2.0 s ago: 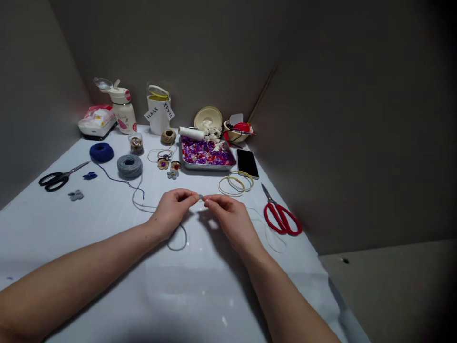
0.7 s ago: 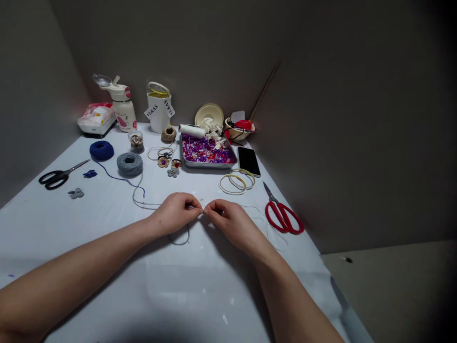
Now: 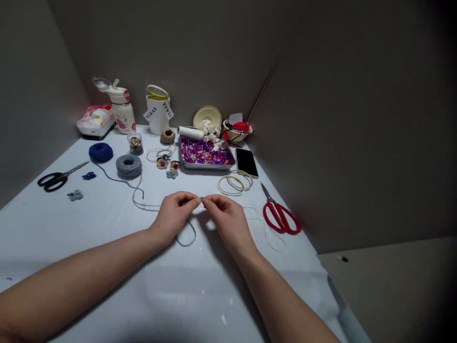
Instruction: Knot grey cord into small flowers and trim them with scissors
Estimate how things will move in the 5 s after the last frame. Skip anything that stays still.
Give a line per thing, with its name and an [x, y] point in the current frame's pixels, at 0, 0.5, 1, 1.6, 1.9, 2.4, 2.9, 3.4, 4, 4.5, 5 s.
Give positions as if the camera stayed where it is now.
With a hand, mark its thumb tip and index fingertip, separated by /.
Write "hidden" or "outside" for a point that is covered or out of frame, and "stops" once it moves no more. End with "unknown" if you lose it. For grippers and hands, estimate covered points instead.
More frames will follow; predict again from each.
grey cord with coiled knot: [202, 199] [204, 206] [202, 217] [202, 199] [208, 198] [204, 203] [202, 210] [201, 212] [199, 196] [205, 198] [203, 204]
left hand: [201, 200]/[200, 202] [200, 206]/[203, 208] [199, 217]/[203, 221] [202, 199]/[201, 201] [204, 202]/[203, 204] [202, 202]/[201, 205] [199, 210]/[198, 215] [199, 211]/[199, 215] [202, 196]/[199, 198] [205, 202]/[203, 204] [202, 204]/[203, 208]
right hand: [203, 198]/[201, 202] [206, 203]/[205, 210] [207, 215]/[208, 223] [202, 198]/[202, 200] [208, 196]/[206, 201] [205, 200]/[205, 207] [203, 207]/[204, 217] [203, 211]/[206, 220] [205, 198]/[203, 199] [206, 196]/[204, 202] [204, 201]/[204, 209]

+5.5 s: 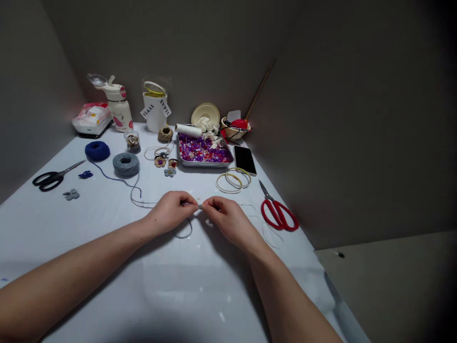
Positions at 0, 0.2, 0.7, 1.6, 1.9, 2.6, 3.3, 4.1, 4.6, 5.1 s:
grey cord with coiled knot: [200, 207] [198, 212] [198, 194] [201, 199] [202, 204] [199, 197] [203, 200] [204, 201] [207, 200] [204, 210]
left hand: [197, 207]/[199, 210] [196, 211]/[199, 215] [199, 194]/[197, 197] [199, 200]/[200, 202] [200, 204]/[202, 208] [199, 196]/[199, 200] [203, 200]/[202, 204] [203, 203]/[203, 207] stops
right hand: [202, 203]/[203, 213] [201, 209]/[203, 219] [201, 196]/[200, 198] [203, 197]/[203, 204] [204, 203]/[206, 211] [201, 196]/[200, 199] [203, 198]/[204, 206] [205, 200]/[205, 205] [207, 200]/[208, 205] [208, 212]/[207, 213]

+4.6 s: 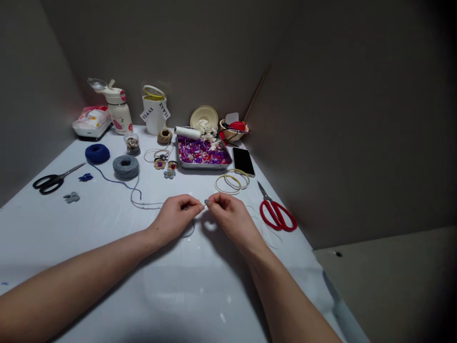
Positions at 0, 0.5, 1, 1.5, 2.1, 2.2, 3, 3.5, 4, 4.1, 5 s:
grey cord with coiled knot: [206, 202] [204, 211] [204, 221] [203, 227] [200, 199] [200, 198] [203, 202] [201, 213] [201, 218] [201, 204] [199, 197]
left hand: [203, 207]/[203, 211] [203, 208]/[203, 211] [200, 217]/[202, 222] [200, 222]/[202, 227] [201, 199]/[199, 203] [200, 199]/[198, 202] [200, 205]/[201, 207] [198, 215]/[201, 218] [199, 216]/[199, 220] [199, 205]/[199, 209] [197, 197]/[197, 201]
right hand: [207, 202]/[207, 206] [208, 213]/[207, 214] [209, 222]/[208, 223] [209, 226]/[207, 228] [202, 201]/[201, 202] [201, 200]/[200, 201] [204, 200]/[205, 207] [207, 214]/[206, 219] [205, 217]/[205, 222] [205, 204]/[204, 210] [202, 196]/[200, 201]

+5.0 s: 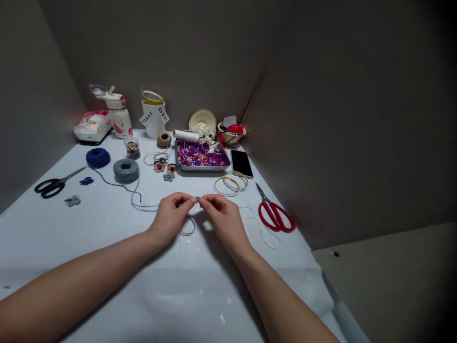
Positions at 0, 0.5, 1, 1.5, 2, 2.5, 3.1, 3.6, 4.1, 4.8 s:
grey cord with coiled knot: [198, 199] [201, 200] [202, 205] [200, 221] [198, 199] [201, 200] [202, 210] [200, 213] [198, 199] [202, 201]
left hand: [196, 199]/[196, 203] [200, 203]/[200, 205] [200, 208]/[200, 212] [198, 222]/[201, 228] [198, 198]/[196, 203] [200, 202]/[199, 206] [196, 213]/[199, 216] [198, 214]/[199, 218] [198, 199]/[196, 203] [201, 205]/[200, 208]
right hand: [200, 198]/[199, 203] [202, 198]/[201, 203] [203, 202]/[203, 210] [204, 219]/[204, 227] [201, 201]/[199, 201] [202, 199]/[200, 203] [204, 209]/[204, 216] [204, 211]/[203, 217] [201, 200]/[200, 202] [203, 200]/[204, 207]

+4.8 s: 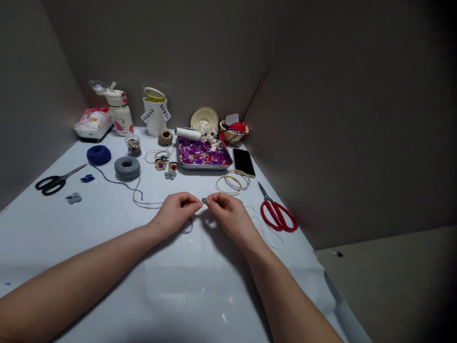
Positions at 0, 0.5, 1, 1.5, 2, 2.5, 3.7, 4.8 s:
grey cord with coiled knot: [204, 200] [202, 212] [200, 199] [202, 199] [203, 204] [202, 212] [201, 216] [203, 201]
left hand: [203, 204]/[201, 207] [198, 214]/[201, 217] [201, 202]/[199, 206] [202, 201]/[200, 204] [201, 207]/[201, 209] [198, 213]/[200, 216] [201, 214]/[200, 218] [203, 203]/[201, 207]
right hand: [205, 199]/[206, 206] [207, 212]/[207, 218] [209, 199]/[204, 204] [203, 197]/[202, 202] [206, 202]/[206, 209] [206, 212]/[205, 218] [204, 213]/[205, 220] [204, 199]/[205, 206]

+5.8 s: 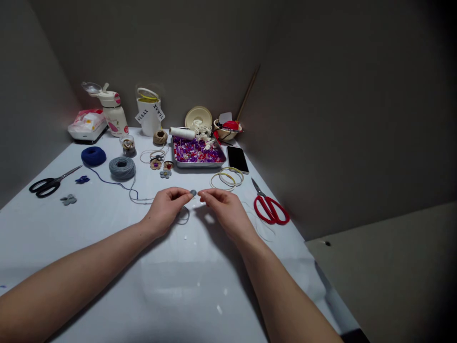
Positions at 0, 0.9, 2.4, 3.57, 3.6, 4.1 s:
left hand: [195, 194]/[193, 197] [196, 203]/[197, 205] [194, 196]/[196, 192] [194, 195]/[189, 189] stops
right hand: [200, 193]/[198, 195] [200, 198]/[201, 205] [202, 195]/[201, 200] stops

